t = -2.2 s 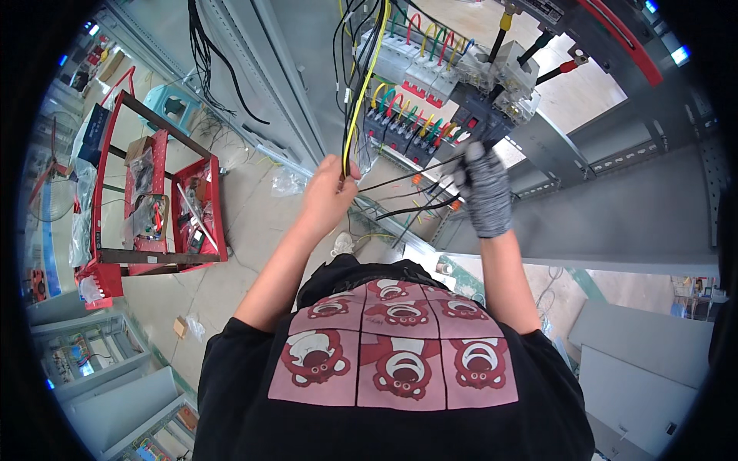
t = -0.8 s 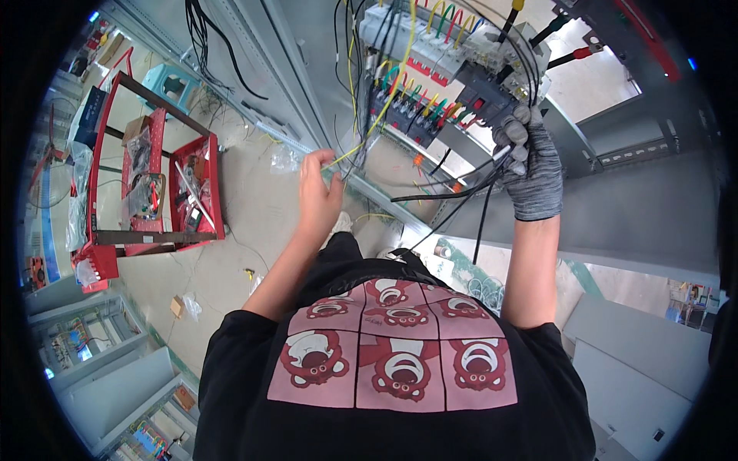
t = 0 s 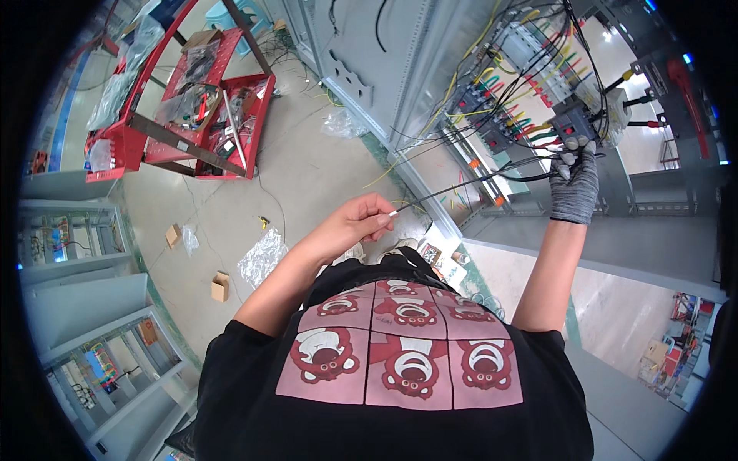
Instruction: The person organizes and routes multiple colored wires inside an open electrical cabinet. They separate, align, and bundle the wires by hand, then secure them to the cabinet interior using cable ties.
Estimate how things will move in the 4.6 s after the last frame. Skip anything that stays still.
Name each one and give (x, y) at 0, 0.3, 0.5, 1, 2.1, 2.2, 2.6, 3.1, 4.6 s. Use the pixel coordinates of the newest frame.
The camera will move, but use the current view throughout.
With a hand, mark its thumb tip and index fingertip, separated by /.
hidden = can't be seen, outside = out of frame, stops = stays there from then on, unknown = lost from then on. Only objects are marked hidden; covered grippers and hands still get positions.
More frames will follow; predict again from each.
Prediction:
bundle of black and yellow wires: (548, 86) (543, 75) (529, 112) (551, 89) (550, 97) (551, 94) (572, 88) (592, 89) (585, 72)
black wire with white tip: (467, 183) (451, 188) (449, 184) (450, 176) (460, 184) (458, 186) (464, 214) hidden hidden
left hand: (390, 218)/(394, 220) (363, 224)/(378, 220) (354, 219)/(371, 212) (349, 201)/(361, 202) (366, 209)/(374, 213) (364, 209)/(371, 212) (379, 225)/(386, 227) (578, 99)/(577, 95) (583, 36)/(596, 33)
right hand: (593, 142)/(581, 139) (582, 138)/(570, 136) (574, 136)/(564, 136) (566, 142)/(546, 132) (563, 163)/(540, 146) (565, 161)/(540, 144) (577, 176)/(548, 156) (619, 195)/(596, 183) (562, 221)/(551, 219)

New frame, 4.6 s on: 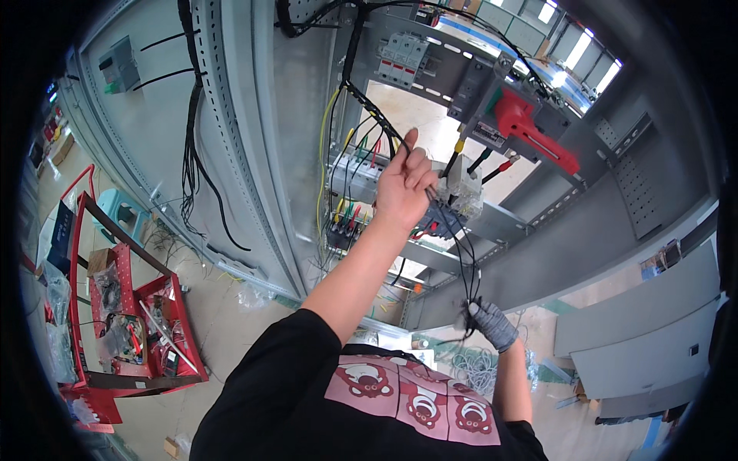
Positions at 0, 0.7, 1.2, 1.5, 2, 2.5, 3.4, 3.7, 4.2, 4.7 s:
bundle of black and yellow wires: (420, 173) (381, 150) (375, 149) (367, 145) (373, 147) (369, 147) (373, 145) (370, 147) stops
left hand: (401, 144)/(412, 132) (376, 190)/(379, 186) (372, 158)/(368, 137) (366, 158)/(368, 140) (369, 155)/(365, 145) (361, 145)/(357, 142) (363, 151)/(364, 142) (358, 150)/(358, 143) (358, 156)/(353, 147) (349, 153)/(348, 140)
right hand: (470, 305)/(461, 304) (381, 151)/(382, 149) (381, 152)/(383, 149) (370, 148)/(374, 144) (376, 157)/(383, 147) (379, 152)/(384, 140) (379, 152)/(380, 144) (375, 150)/(378, 145) stops

